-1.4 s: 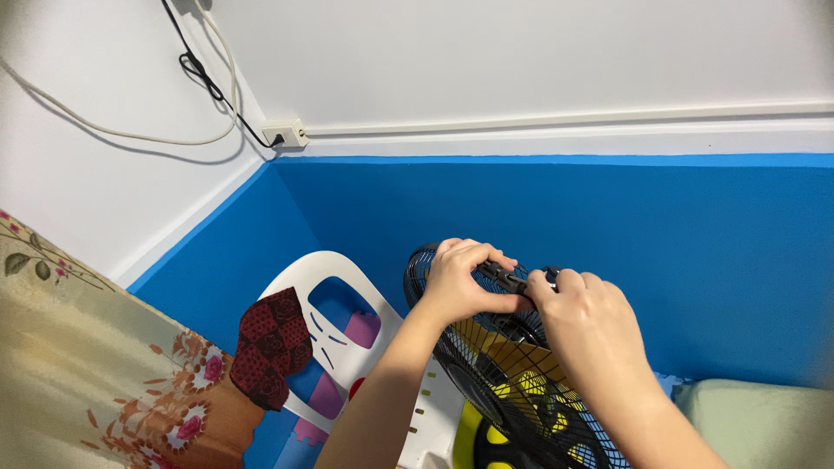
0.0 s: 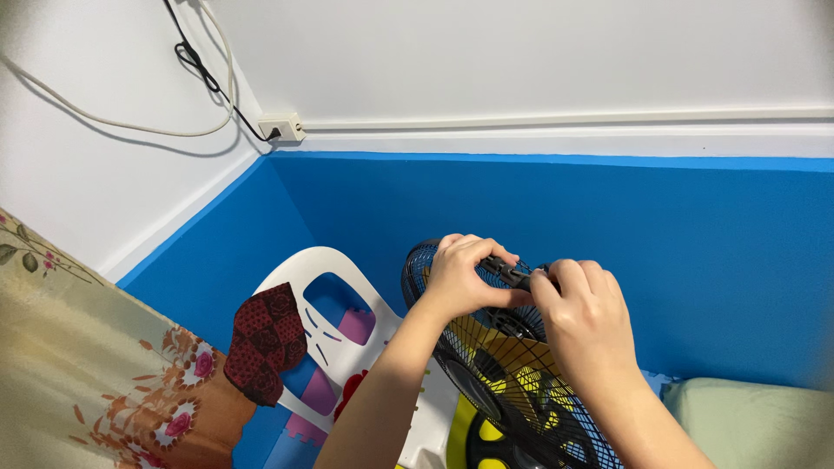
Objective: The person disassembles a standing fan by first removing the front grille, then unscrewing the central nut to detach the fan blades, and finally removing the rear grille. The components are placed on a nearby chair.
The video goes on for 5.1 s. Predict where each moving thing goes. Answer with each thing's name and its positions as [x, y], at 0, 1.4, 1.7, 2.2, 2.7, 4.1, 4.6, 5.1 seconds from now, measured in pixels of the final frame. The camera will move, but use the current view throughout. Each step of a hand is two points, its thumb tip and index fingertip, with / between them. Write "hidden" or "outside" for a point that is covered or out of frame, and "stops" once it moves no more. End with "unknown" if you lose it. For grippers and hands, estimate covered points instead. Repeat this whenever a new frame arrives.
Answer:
black wire front fan grille: [480, 378] [475, 383] [474, 381] [480, 387] [482, 387] [491, 371] [456, 348] [430, 326]
small black-handled screwdriver: hidden [523, 279] [530, 280] hidden hidden [575, 289] [529, 288] [502, 287]
black standing fan with rear grille: [524, 326] [520, 327] [519, 326] [523, 327] [523, 328] [526, 308] [485, 293] [459, 282]
left hand: [527, 300]/[509, 267] [530, 300]/[509, 268] [530, 303]/[509, 268] [531, 303]/[509, 270] [532, 303]/[511, 271] [513, 272]/[520, 255] [491, 268]/[496, 249] [466, 274]/[465, 254]
right hand: [547, 296]/[538, 277] [537, 299]/[532, 282] [543, 296]/[555, 296] [551, 301]/[549, 287] [546, 304]/[539, 275] [564, 300]/[582, 302] [532, 293]/[538, 304] [504, 298]/[500, 318]

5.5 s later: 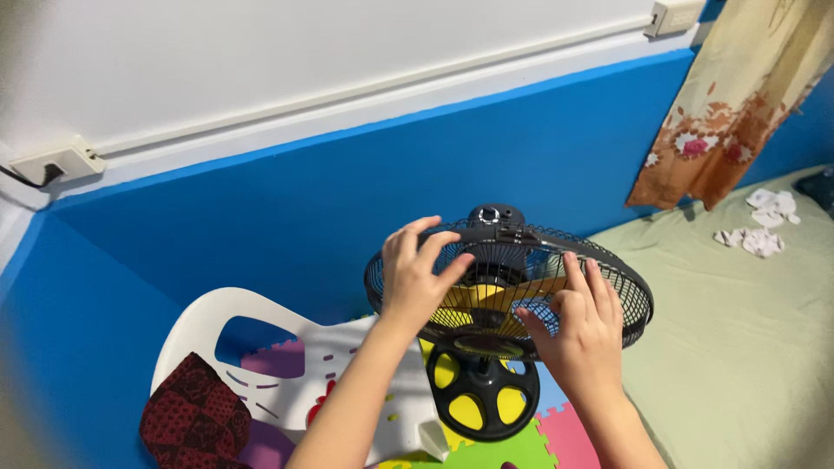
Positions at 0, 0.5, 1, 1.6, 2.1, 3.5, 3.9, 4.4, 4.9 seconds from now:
black wire front fan grille: [493, 326] [476, 336] [482, 338] [519, 313] [512, 328] [532, 382] [539, 383] [522, 388] [494, 413]
small black-handled screwdriver: hidden hidden hidden [563, 243] [553, 237] [578, 328] [603, 346] [626, 426] outside
black standing fan with rear grille: [495, 267] [482, 260] [487, 261] [502, 251] [499, 257] [506, 260] [488, 241] stops
left hand: [469, 258]/[451, 238] [411, 245]/[414, 228] [415, 252]/[413, 239] [465, 229]/[455, 223] [456, 239]/[446, 229] [503, 241]/[504, 209] [427, 331]/[424, 317] [379, 371]/[427, 411] [387, 427]/[408, 430]
right hand: [522, 310]/[558, 302] [464, 323]/[491, 297] [499, 313]/[510, 313] [507, 273]/[557, 261] [503, 269]/[557, 254] [537, 349]/[579, 342] [549, 363]/[595, 359] [526, 391]/[574, 389] outside

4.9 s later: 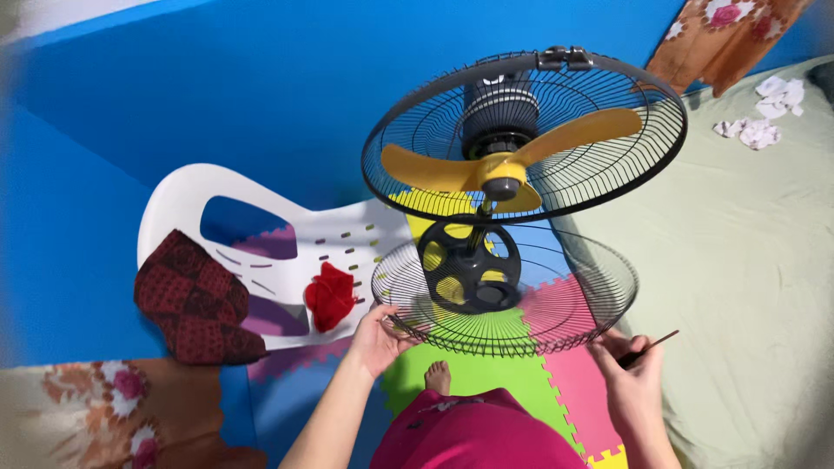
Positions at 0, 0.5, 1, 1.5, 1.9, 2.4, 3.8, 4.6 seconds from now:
black wire front fan grille: [503, 289] [441, 293] [367, 278] [363, 258] [364, 257] [357, 256] [371, 262] [371, 262]
small black-handled screwdriver: [645, 349] [573, 337] [500, 304] [442, 277] [432, 286] [436, 283] [429, 284] [408, 273]
left hand: [393, 306]/[413, 308] [373, 360]/[346, 329] [334, 340]/[292, 329] [329, 299]/[336, 301] [329, 305]/[333, 322] [357, 306]/[361, 309] [380, 287]/[384, 289] [367, 293]/[371, 293]
right hand: [598, 345]/[630, 343] [554, 331]/[563, 336] [452, 306]/[462, 312] [420, 288]/[434, 281] [413, 293]/[424, 292] [418, 292]/[427, 292] [431, 300]/[424, 289] [401, 296]/[393, 283]

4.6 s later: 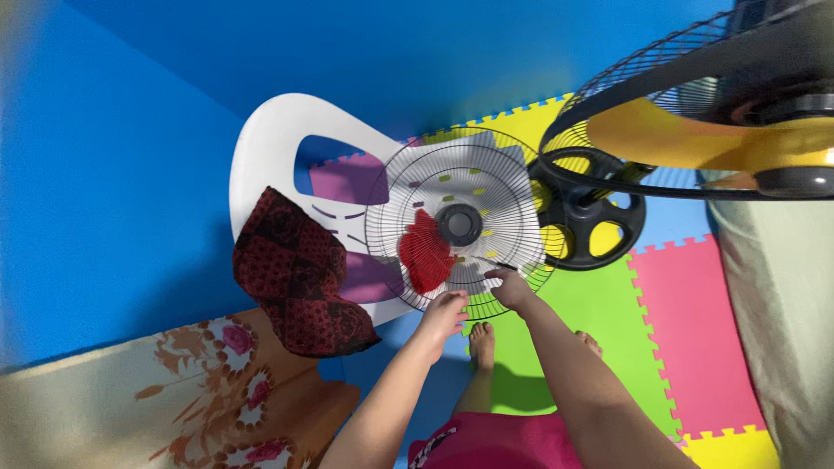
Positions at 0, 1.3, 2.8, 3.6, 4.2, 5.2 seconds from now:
black standing fan with rear grille: [782, 91] [782, 91] [790, 116] [806, 119] [801, 124] [802, 141]
yellow fan blades: [782, 146] outside [817, 185] outside [827, 192] [833, 203]
dark grey blade nut: [795, 181] outside outside outside outside [823, 233]
left hand: [464, 299]/[465, 294] [816, 177]/[779, 176] [787, 171]/[761, 180] [792, 185]/[762, 178] [782, 182]/[751, 178] [785, 200]/[755, 197]
right hand: [492, 290]/[483, 273] [737, 208]/[789, 207] [734, 216]/[794, 217] [760, 220]/[812, 230] [749, 214]/[780, 225] [773, 217]/[762, 235]

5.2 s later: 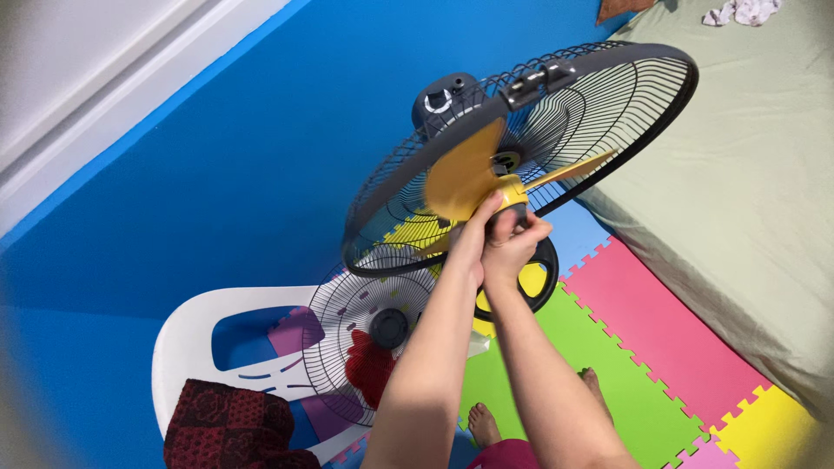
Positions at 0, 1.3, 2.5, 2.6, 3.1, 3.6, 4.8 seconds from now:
black standing fan with rear grille: [495, 150] [478, 156] stops
dark grey blade nut: [512, 215] [505, 215] [500, 222] [501, 221] [501, 220] [505, 218] [495, 224]
left hand: [495, 198]/[495, 199] [483, 200]/[491, 211] [482, 199]/[493, 214] [482, 200]/[492, 214] [483, 205]/[490, 214] [487, 198]/[500, 219] [477, 201]/[491, 215]
right hand: [507, 209]/[526, 217] [493, 227]/[524, 218] [483, 237]/[520, 205] [483, 234]/[519, 204] [514, 224]/[535, 214] [519, 218]/[501, 238] [480, 239]/[507, 219]

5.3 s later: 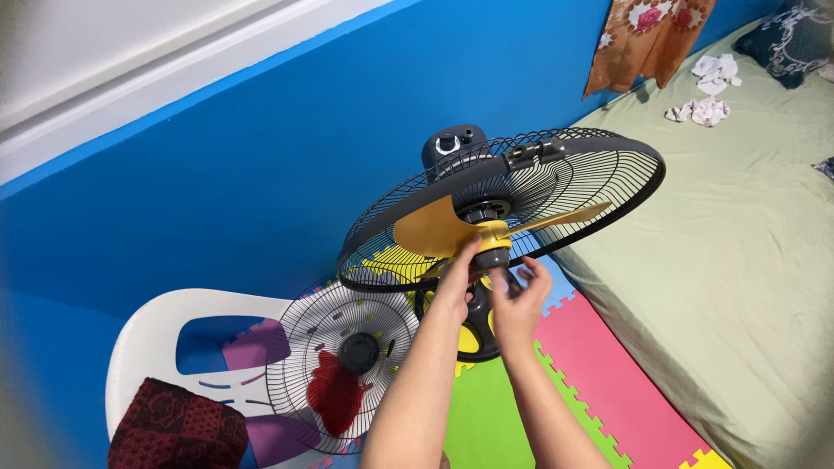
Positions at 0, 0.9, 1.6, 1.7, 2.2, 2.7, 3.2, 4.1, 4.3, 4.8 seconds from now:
right hand: [496, 275]/[523, 264] [478, 274]/[502, 256] [474, 272]/[504, 253] [484, 264]/[510, 255] [472, 274]/[500, 251] [503, 266]/[520, 257] [518, 262]/[494, 267] [514, 273]/[516, 269] [474, 279]/[504, 258] [497, 270]/[508, 266]

